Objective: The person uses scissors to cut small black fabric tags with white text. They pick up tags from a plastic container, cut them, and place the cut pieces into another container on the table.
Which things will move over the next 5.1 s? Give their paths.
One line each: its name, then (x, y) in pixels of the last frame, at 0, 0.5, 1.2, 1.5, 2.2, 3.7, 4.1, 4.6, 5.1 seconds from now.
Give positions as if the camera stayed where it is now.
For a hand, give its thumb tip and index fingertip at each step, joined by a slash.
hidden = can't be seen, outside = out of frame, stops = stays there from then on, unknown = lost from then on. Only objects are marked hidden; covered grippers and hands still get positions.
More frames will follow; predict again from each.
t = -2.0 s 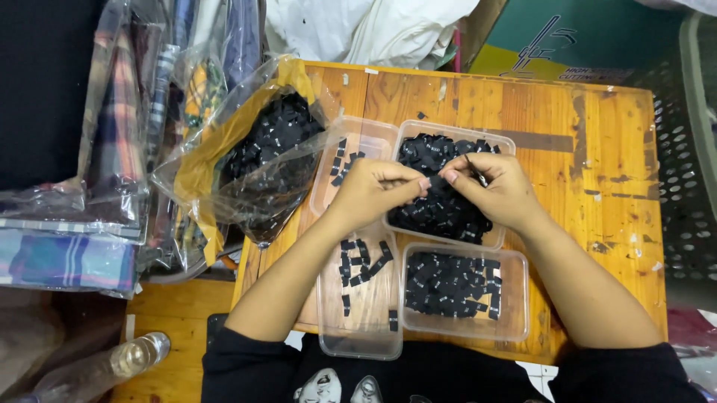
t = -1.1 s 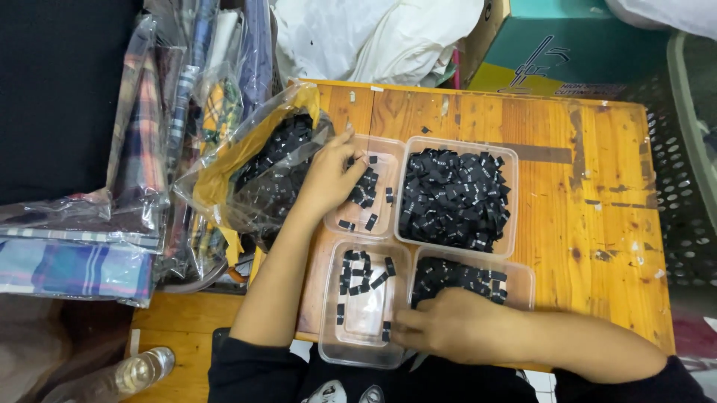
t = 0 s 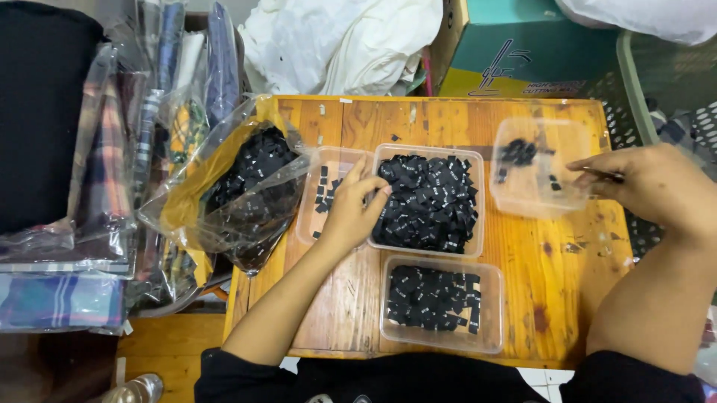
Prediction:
small black thread snips: (603, 174) (568, 183) (530, 148) (530, 152) (537, 158) hidden hidden hidden hidden
clear plastic container with a few black tags: (541, 167) (504, 179) (513, 198) (505, 197) (510, 198) (508, 186) (508, 186) (512, 196) (514, 196)
clear plastic container half filled with black tags: (441, 303) (441, 303) (441, 303) (441, 303) (441, 303) (438, 286) (428, 281) stops
clear plastic container heaped with black tags: (428, 200) (417, 193) (419, 191) (419, 192) (424, 193) (416, 185) (424, 185) stops
left hand: (388, 191)/(393, 193) (373, 182)/(375, 191) (375, 183)/(379, 193) (378, 183)/(381, 191) (386, 188)/(388, 188) (377, 184)/(381, 178) (385, 186)/(390, 180) (389, 190)/(392, 182) (381, 185)/(385, 180)
right hand: (589, 191)/(573, 167) (563, 200)/(537, 189) (522, 156)/(515, 150) (521, 158)/(517, 156) (523, 164)/(527, 162) (452, 246)/(470, 227) (509, 194)/(520, 198) (491, 223)/(508, 227) (506, 200)/(516, 212)

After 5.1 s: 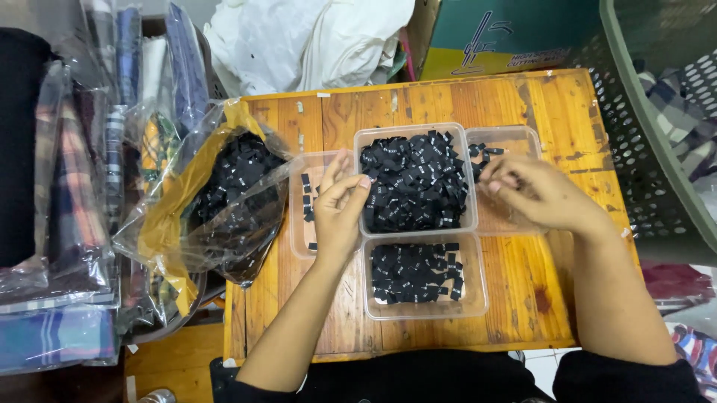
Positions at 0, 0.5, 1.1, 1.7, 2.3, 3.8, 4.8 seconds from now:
small black thread snips: hidden (482, 153) (464, 179) (471, 170) (453, 191) (445, 189) (443, 188)
small black fabric tag: hidden (441, 155) (439, 170) (443, 175) (432, 173) stops
left hand: (367, 183)/(370, 177) (432, 152)/(433, 146) (430, 175)/(435, 171) (443, 186)/(438, 165) (427, 174)/(430, 166) stops
right hand: (496, 186)/(508, 197) (489, 136)/(451, 135) (470, 158)/(440, 162) (450, 179)/(446, 177) (453, 167)/(438, 196) (447, 166)/(440, 198) (446, 166)/(440, 197)

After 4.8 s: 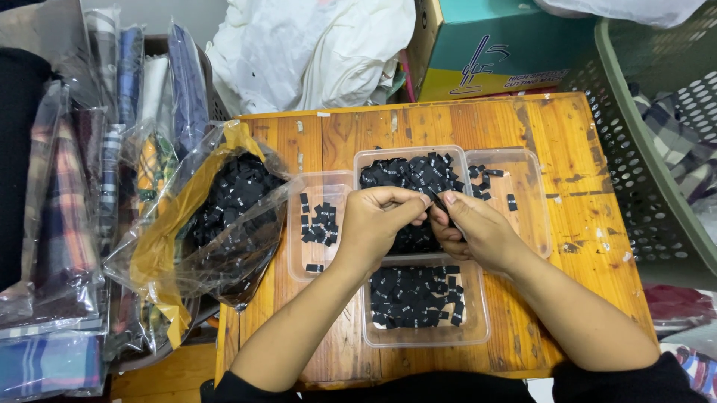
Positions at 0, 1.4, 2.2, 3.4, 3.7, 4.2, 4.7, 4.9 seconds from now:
small black thread snips: (445, 213) (481, 184) (511, 159) (447, 207) (451, 205) (471, 191) stops
small black fabric tag: hidden hidden hidden hidden (423, 198) (437, 201) stops
left hand: (426, 201)/(428, 194) (435, 208)/(441, 203) (387, 189)/(396, 187) (411, 209)/(412, 208) (413, 198)/(415, 200) (430, 201)/(435, 200) (406, 176)/(435, 196) (435, 203)/(443, 202)
right hand: (447, 191)/(441, 222) (457, 195)/(455, 192) (494, 165)/(492, 156) (444, 204)/(430, 187) (441, 203)/(433, 195) (442, 198)/(440, 195) (450, 199)/(447, 196) (448, 200)/(445, 196)

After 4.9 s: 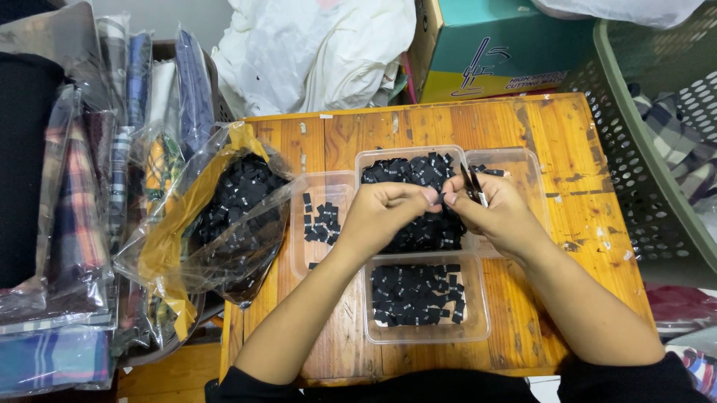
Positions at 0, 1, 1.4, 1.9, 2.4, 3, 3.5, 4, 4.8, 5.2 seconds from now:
small black thread snips: (473, 186) (444, 207) (442, 207) (442, 208) (443, 209) (442, 209) (443, 208) (441, 207) (482, 192) (481, 205)
left hand: (434, 200)/(442, 199) (432, 194)/(430, 187) (441, 197)/(440, 188) (434, 197)/(434, 190) (437, 197)/(435, 189) (431, 199)/(431, 189) (431, 200)/(432, 190) (429, 199)/(432, 191) (420, 186)/(435, 193) (430, 202)/(437, 194)
right hand: (447, 197)/(444, 193) (452, 193)/(439, 225) (450, 191)/(442, 226) (450, 190)/(444, 227) (449, 191)/(445, 227) (450, 193)/(446, 228) (450, 193)/(446, 227) (449, 192)/(447, 225) (443, 194)/(446, 189) (443, 198)/(445, 191)

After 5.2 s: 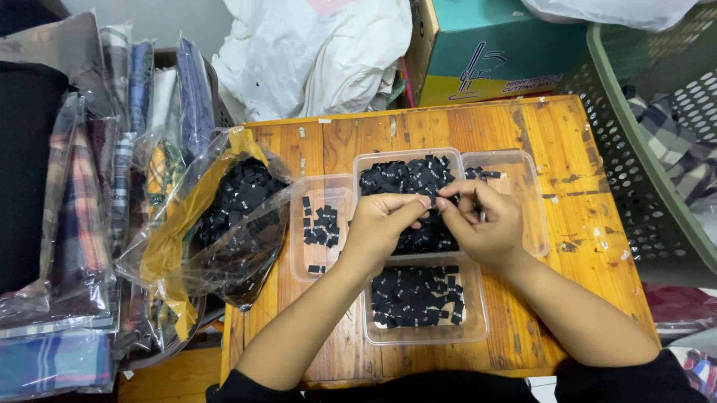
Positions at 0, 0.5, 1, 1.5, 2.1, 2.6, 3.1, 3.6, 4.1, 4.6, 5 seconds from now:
small black thread snips: (476, 206) (473, 214) (479, 187) (481, 183) (478, 188) (465, 194) (440, 207) (448, 201) (462, 193) (471, 185) (451, 196)
small black fabric tag: (432, 201) (432, 202) (440, 201) (439, 199) (404, 192) hidden hidden hidden hidden hidden hidden
left hand: (426, 204)/(433, 196) (420, 192)/(435, 197) (438, 204)/(440, 193) (427, 197)/(434, 195) (401, 191)/(407, 188) (331, 204)/(329, 208) (398, 212)/(403, 190) (405, 210)/(406, 207) (405, 198)/(408, 200) (416, 215)/(422, 211) (401, 197)/(396, 187)
right hand: (439, 199)/(441, 193) (433, 202)/(436, 199) (444, 198)/(438, 195) (448, 194)/(442, 191) (444, 196)/(441, 193) (438, 193)/(436, 193) (434, 205)/(427, 198) (429, 199)/(424, 192) (438, 196)/(434, 195) (441, 191)/(443, 190) (440, 197)/(436, 188)

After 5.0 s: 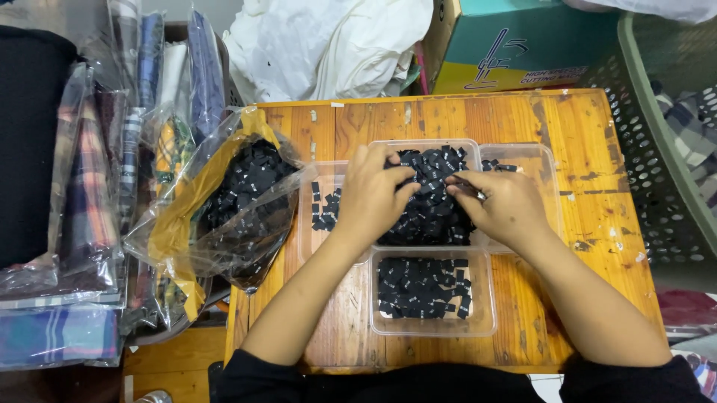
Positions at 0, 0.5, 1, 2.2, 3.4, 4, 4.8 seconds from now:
small black thread snips: (467, 188) (458, 194) (461, 191) (487, 181) (461, 206) stops
small black fabric tag: hidden hidden (423, 188) (447, 195) (447, 187) stops
left hand: (414, 186)/(410, 176) (417, 202)/(414, 188) (420, 191)/(417, 191) (439, 192)/(446, 190) (443, 187)/(444, 179) stops
right hand: (455, 189)/(452, 179) (454, 194)/(448, 179) (452, 191)/(447, 176) (453, 183)/(450, 181) (463, 183)/(456, 221) stops

